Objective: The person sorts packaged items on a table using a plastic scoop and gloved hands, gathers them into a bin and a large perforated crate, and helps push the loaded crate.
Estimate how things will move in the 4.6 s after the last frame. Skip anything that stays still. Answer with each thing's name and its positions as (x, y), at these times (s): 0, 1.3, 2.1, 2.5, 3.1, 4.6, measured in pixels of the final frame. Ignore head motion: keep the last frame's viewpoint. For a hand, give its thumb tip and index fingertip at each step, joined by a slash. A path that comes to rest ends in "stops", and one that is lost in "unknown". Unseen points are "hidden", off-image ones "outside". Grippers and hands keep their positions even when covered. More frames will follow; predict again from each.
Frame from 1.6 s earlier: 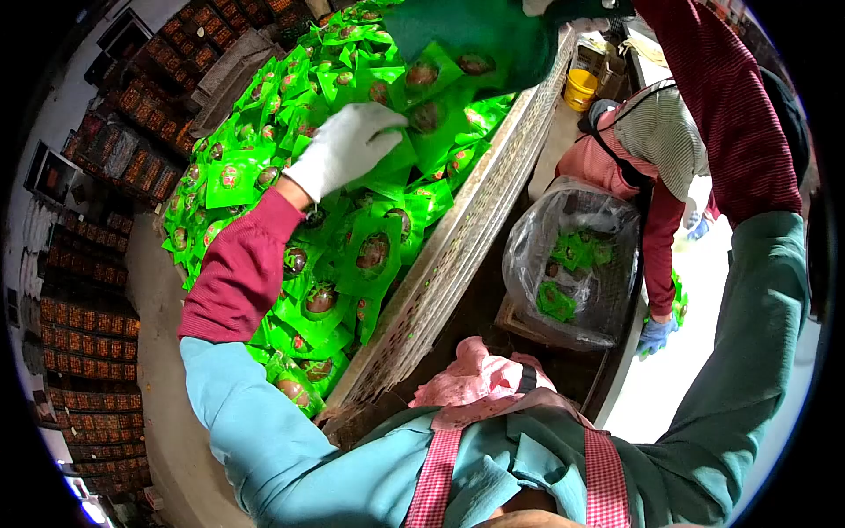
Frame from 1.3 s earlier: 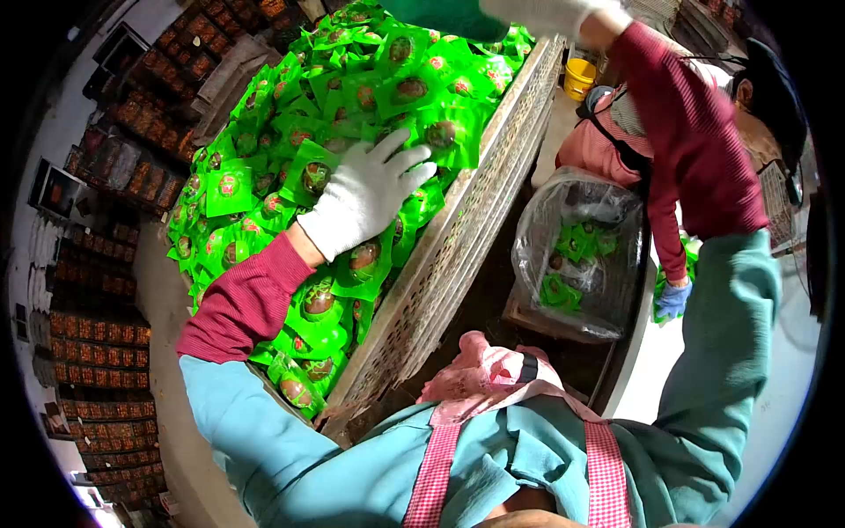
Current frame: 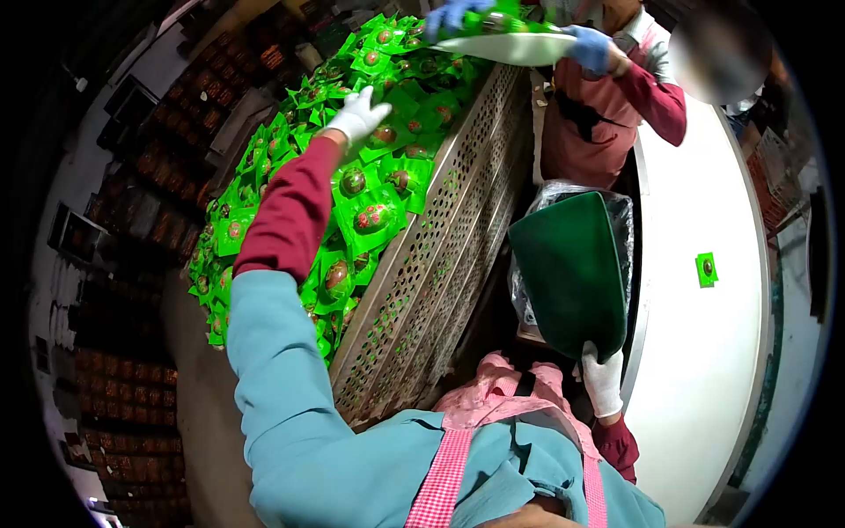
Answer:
dark green plastic scoop: (568, 271) (573, 266) (583, 264) (658, 340) outside (688, 511)
left hand: (383, 104)/(367, 83) (434, 142)/(448, 124) (409, 112)/(413, 89) (586, 168)/(612, 162) (660, 306)/(668, 297) (664, 316)/(665, 303)
right hand: (590, 343)/(588, 342) (588, 340)/(594, 321) (599, 324)/(598, 311) (633, 386)/(623, 387) (583, 526)/outside (659, 503)/(654, 513)

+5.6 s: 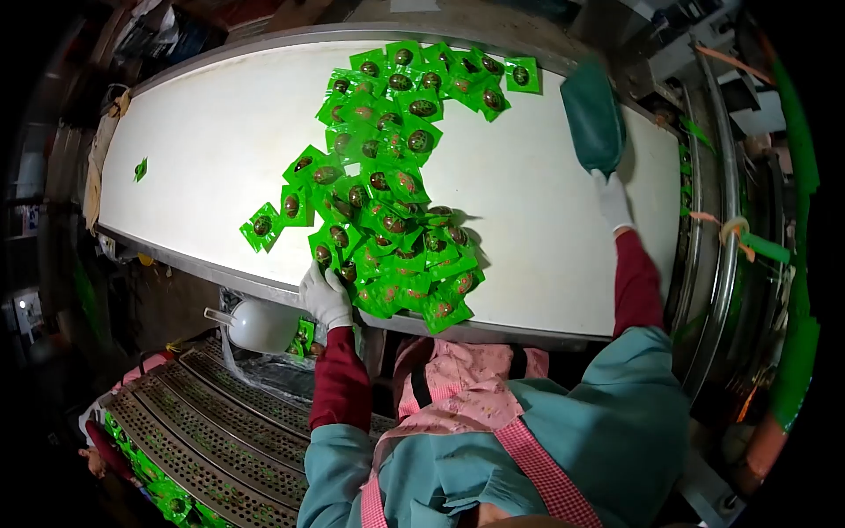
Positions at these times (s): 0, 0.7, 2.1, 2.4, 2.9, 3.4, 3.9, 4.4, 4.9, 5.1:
dark green plastic scoop: (594, 116) (401, 117) (395, 284) (404, 283) (355, 314) outside outside outside outside outside
scoopful of green packets: (396, 238) (387, 228) (383, 227) (390, 237) (345, 274) (232, 512) outside outside outside outside
left hand: (330, 270)/(315, 261) (326, 271)/(306, 260) (356, 224)/(320, 208) (361, 230)/(323, 208) (304, 276)/(265, 252) (213, 523)/(195, 523) outside outside outside outside
right hand: (590, 170)/(596, 174) (442, 167)/(462, 168) (416, 272)/(423, 276) (426, 289)/(430, 296) (394, 314)/(410, 329) outside outside outside outside outside

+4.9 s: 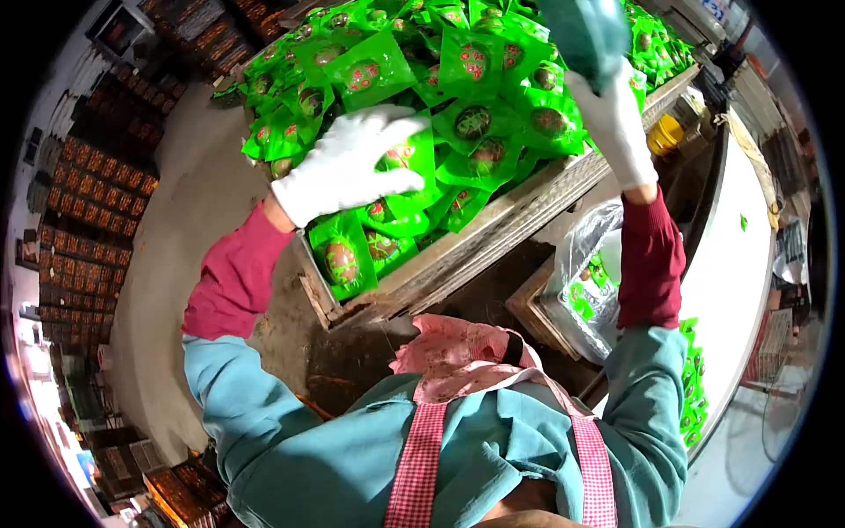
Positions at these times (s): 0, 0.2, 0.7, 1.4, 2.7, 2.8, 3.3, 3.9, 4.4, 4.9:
dark green plastic scoop: (584, 29) (646, 88) (659, 195) (668, 211) (679, 246) (673, 239) (667, 234) (657, 224) (671, 256) (686, 311)
left hand: (409, 169)/(417, 127) (413, 183)/(422, 160) (403, 192)/(402, 147) (376, 115)/(399, 91) (466, 179)/(485, 134) (462, 174)/(482, 129) (422, 188)/(440, 143) (425, 257)/(449, 212) (484, 151)/(497, 115) (531, 92)/(524, 69)
right hand: (571, 77)/(598, 58) (627, 166)/(628, 149) (623, 274)/(618, 282) (622, 282)/(614, 293) (633, 308)/(627, 324) (629, 300)/(624, 318) (624, 301)/(619, 317) (616, 290)/(606, 306) (624, 314)/(616, 321) (636, 351)/(627, 360)

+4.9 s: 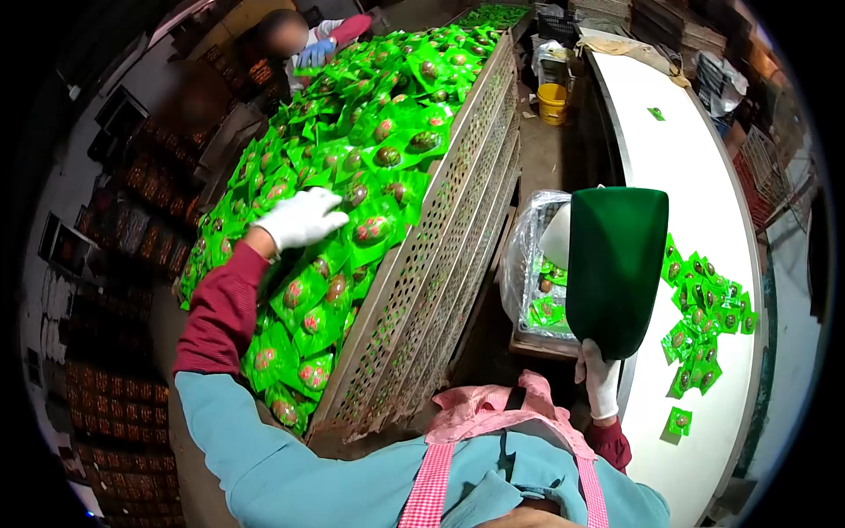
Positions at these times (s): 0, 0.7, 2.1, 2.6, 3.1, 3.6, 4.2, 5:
dark green plastic scoop: (615, 268) (638, 257) (733, 380) (708, 285) (721, 375) (666, 403) (664, 374) (641, 178)
scoopful of green packets: (702, 317) (702, 317) (702, 317) (688, 307) (668, 342) (680, 349) (684, 343) (631, 147)
left hand: (343, 215)/(335, 196) (427, 100)/(430, 90) (660, 247)/(659, 232) (682, 242)/(681, 236) (679, 295)/(681, 288) (680, 320)/(683, 303) (698, 330)/(698, 315) (630, 98)/(613, 86)
right hand: (587, 342)/(583, 355) (609, 316)/(604, 333) (702, 397)/(709, 413) (714, 334)/(724, 322) (704, 420)/(702, 424) (670, 429)/(666, 447) (664, 389)/(657, 390) (670, 215)/(663, 231)

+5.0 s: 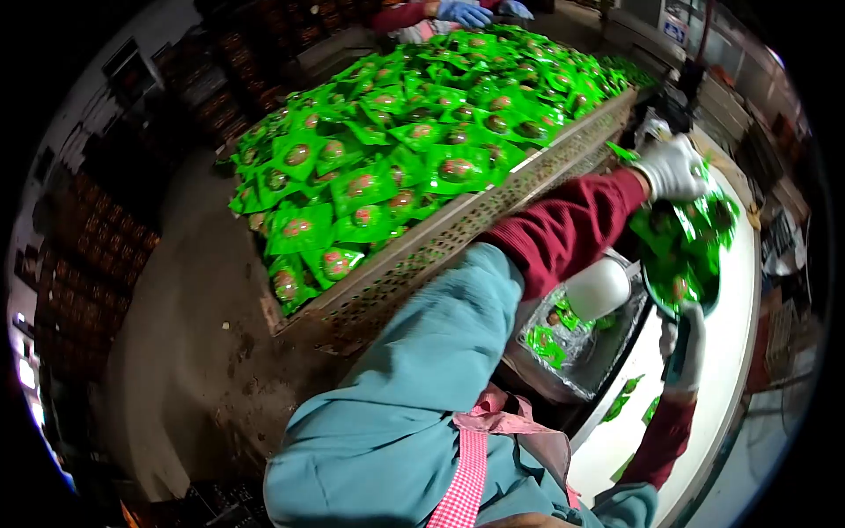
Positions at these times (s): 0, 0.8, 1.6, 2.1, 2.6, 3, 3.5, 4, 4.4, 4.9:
dark green plastic scoop: (680, 257) (349, 71) (356, 43) (589, 84) (695, 371) (673, 457) outside outside (600, 487) outside
scoopful of green packets: (684, 231) (332, 79) (335, 113) hidden hidden hidden hidden hidden hidden hidden
scoopful of green packets: hidden hidden hidden hidden (712, 497) (712, 497) (712, 497) (712, 497) (650, 495) (633, 450)
left hand: (702, 190)/(693, 175) (302, 61)/(304, 64) (267, 134)/(262, 124) (266, 78)/(268, 68) (623, 63)/(637, 57) (700, 276)/(704, 277) (654, 362)/(660, 356) (639, 406)/(644, 397) (625, 426)/(634, 416) (625, 413)/(635, 404)
right hand: (688, 300)/(676, 310) (373, 71)/(380, 77) (398, 61)/(395, 38) (607, 142)/(615, 128) (670, 393)/(662, 393) (643, 464)/(633, 464) outside outside (558, 484)/(558, 500) outside

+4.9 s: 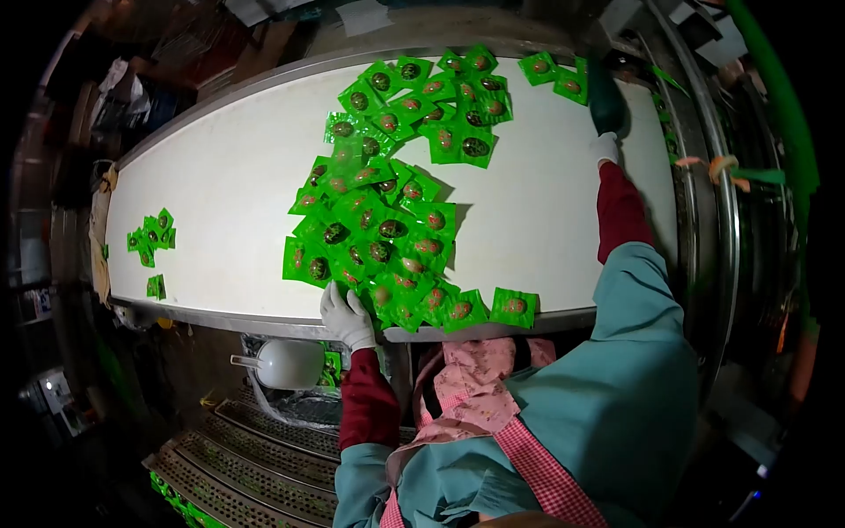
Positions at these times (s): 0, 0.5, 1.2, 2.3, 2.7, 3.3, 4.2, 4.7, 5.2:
dark green plastic scoop: (606, 95) (518, 78) (356, 151) (425, 232) (419, 228) (380, 256) outside outside outside
scoopful of green packets: (383, 211) (383, 211) (358, 226) (364, 233) (372, 235) (370, 239) outside outside outside
left hand: (351, 291)/(333, 283) (348, 292)/(331, 283) (344, 292)/(315, 287) (336, 219)/(314, 211) (341, 227)/(317, 215) (356, 225)/(329, 210) outside outside outside
right hand: (596, 147)/(599, 147) (531, 119)/(542, 128) (407, 168)/(421, 155) (461, 231)/(461, 223) (461, 231)/(454, 218) (407, 271)/(413, 268) outside outside outside

